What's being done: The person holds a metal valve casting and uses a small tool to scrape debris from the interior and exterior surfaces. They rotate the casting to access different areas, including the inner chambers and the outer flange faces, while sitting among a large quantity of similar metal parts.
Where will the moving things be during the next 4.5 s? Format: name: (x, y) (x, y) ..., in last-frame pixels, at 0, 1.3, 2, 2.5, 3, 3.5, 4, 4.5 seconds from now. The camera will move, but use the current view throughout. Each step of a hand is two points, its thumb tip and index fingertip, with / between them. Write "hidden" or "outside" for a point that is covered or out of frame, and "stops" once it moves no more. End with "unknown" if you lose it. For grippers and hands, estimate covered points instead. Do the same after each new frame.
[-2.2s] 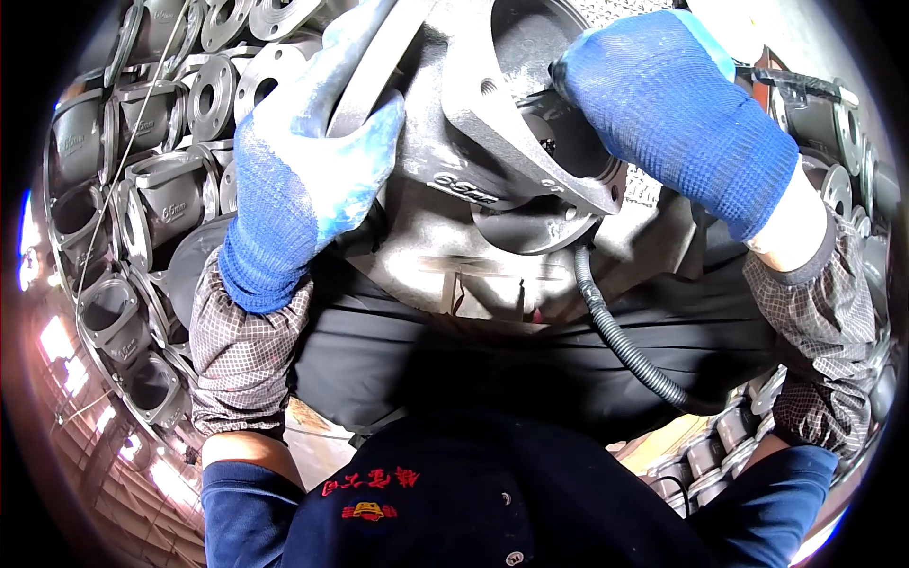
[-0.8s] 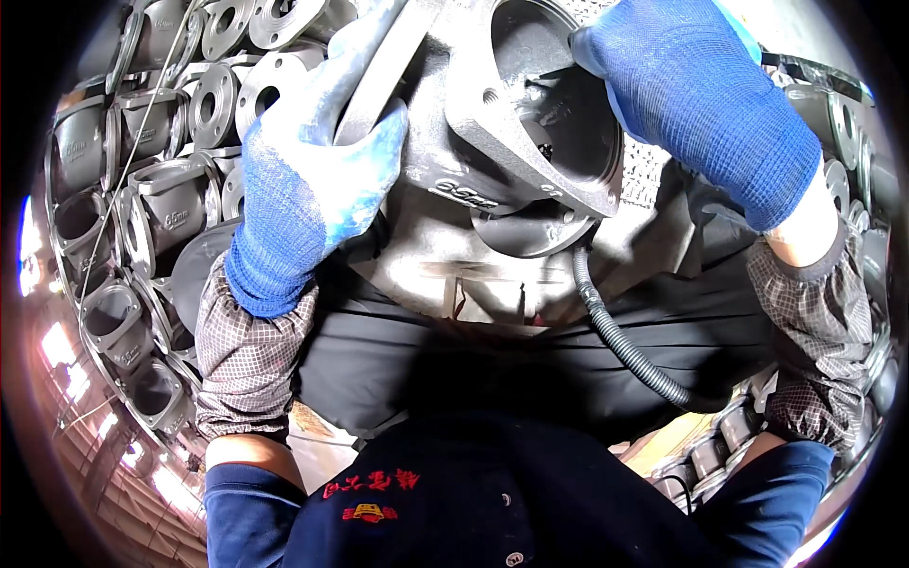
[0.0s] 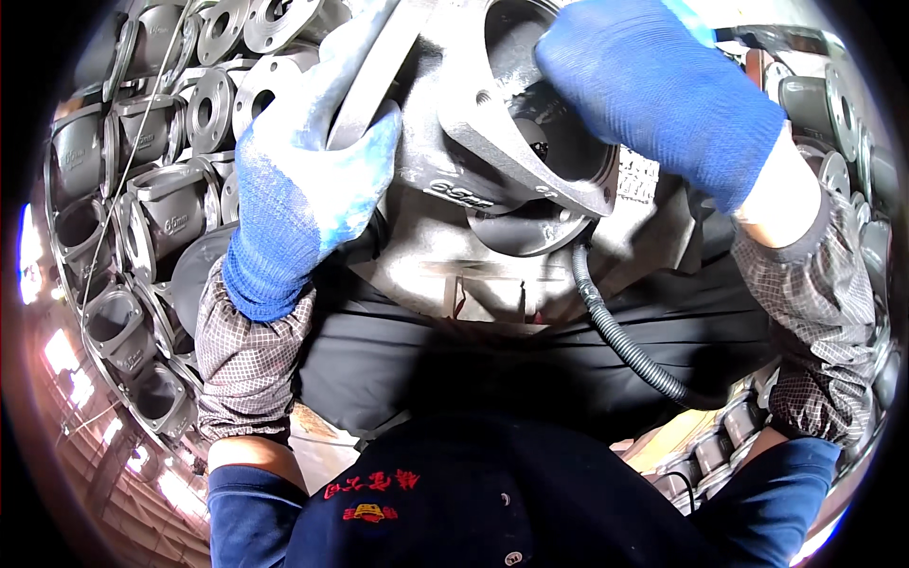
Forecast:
gray metal valve casting: (473, 114) (473, 112) (488, 119) (453, 132) (431, 149) (424, 139) (447, 132) (422, 130)
thin metal scraper tool: (731, 35) (698, 31) (710, 86) (592, 72) (556, 40) (547, 34) (575, 37) (590, 179)
left hand: (390, 109)/(392, 63) (402, 112)/(392, 33) (375, 112)/(360, 31) (367, 192)/(350, 143) (488, 91)/(474, 89) (468, 74)/(457, 66) (323, 26)/(289, 33) (291, 81)/(328, 76)
right hand: (660, 33)/(585, 33) (557, 76)/(545, 67) (683, 88)/(674, 68) (548, 81)/(551, 77) (512, 65)/(527, 62) (506, 57)/(520, 51) (528, 55)/(535, 51) (499, 18)/(528, 39)

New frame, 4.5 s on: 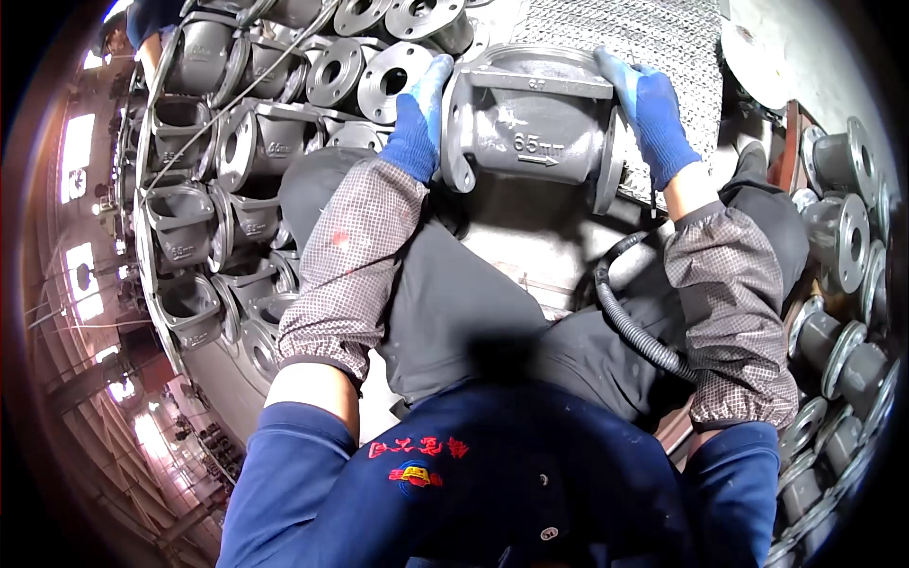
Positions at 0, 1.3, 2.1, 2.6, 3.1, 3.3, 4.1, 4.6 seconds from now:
gray metal valve casting: (531, 125) (541, 121) (538, 116) (548, 113) (534, 104) (533, 108) (568, 110) (563, 136)
thin metal scraper tool: (652, 192) (659, 114) (664, 99) (648, 194) (637, 169) (634, 185) (699, 88) (635, 227)
left hand: (444, 56)/(468, 65) (469, 86)/(475, 46) (445, 56)/(470, 53) (453, 29)/(480, 31) (434, 29)/(462, 28) (429, 34)/(454, 32) (492, 56)/(495, 26) (506, 71)/(525, 27)
right hand: (601, 54)/(616, 78) (614, 123)/(610, 102) (633, 109)/(619, 97) (630, 95)/(624, 71) (639, 56)/(615, 57) (629, 89)/(623, 46) (673, 82)/(648, 80) (658, 104)/(633, 98)

